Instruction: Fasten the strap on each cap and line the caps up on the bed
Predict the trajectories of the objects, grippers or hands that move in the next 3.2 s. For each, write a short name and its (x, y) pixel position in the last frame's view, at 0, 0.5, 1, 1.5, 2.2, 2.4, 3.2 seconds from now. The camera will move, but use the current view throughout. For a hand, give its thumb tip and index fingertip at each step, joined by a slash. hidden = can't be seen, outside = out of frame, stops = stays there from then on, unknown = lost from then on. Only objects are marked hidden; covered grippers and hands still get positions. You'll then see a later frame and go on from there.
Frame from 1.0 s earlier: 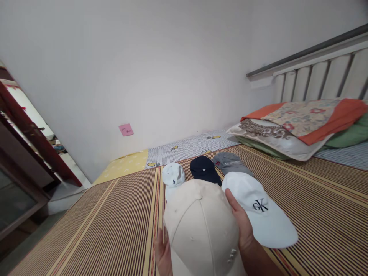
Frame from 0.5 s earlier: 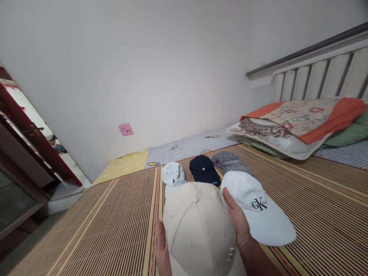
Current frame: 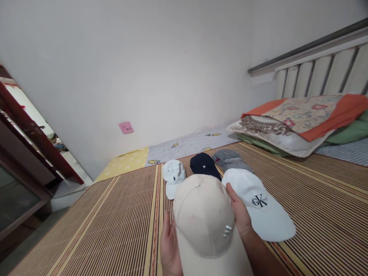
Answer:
left hand: (166, 211)/(183, 202) (174, 212)/(184, 202) (169, 213)/(177, 204) (169, 212)/(173, 202) (179, 211)/(175, 209) (185, 220)/(179, 214) (187, 222)/(180, 215)
right hand: (222, 183)/(208, 181) (223, 183)/(209, 179) (218, 186)/(204, 187) (215, 195)/(212, 195) (215, 193)/(215, 197) (218, 197)/(216, 199) (221, 192)/(216, 188)

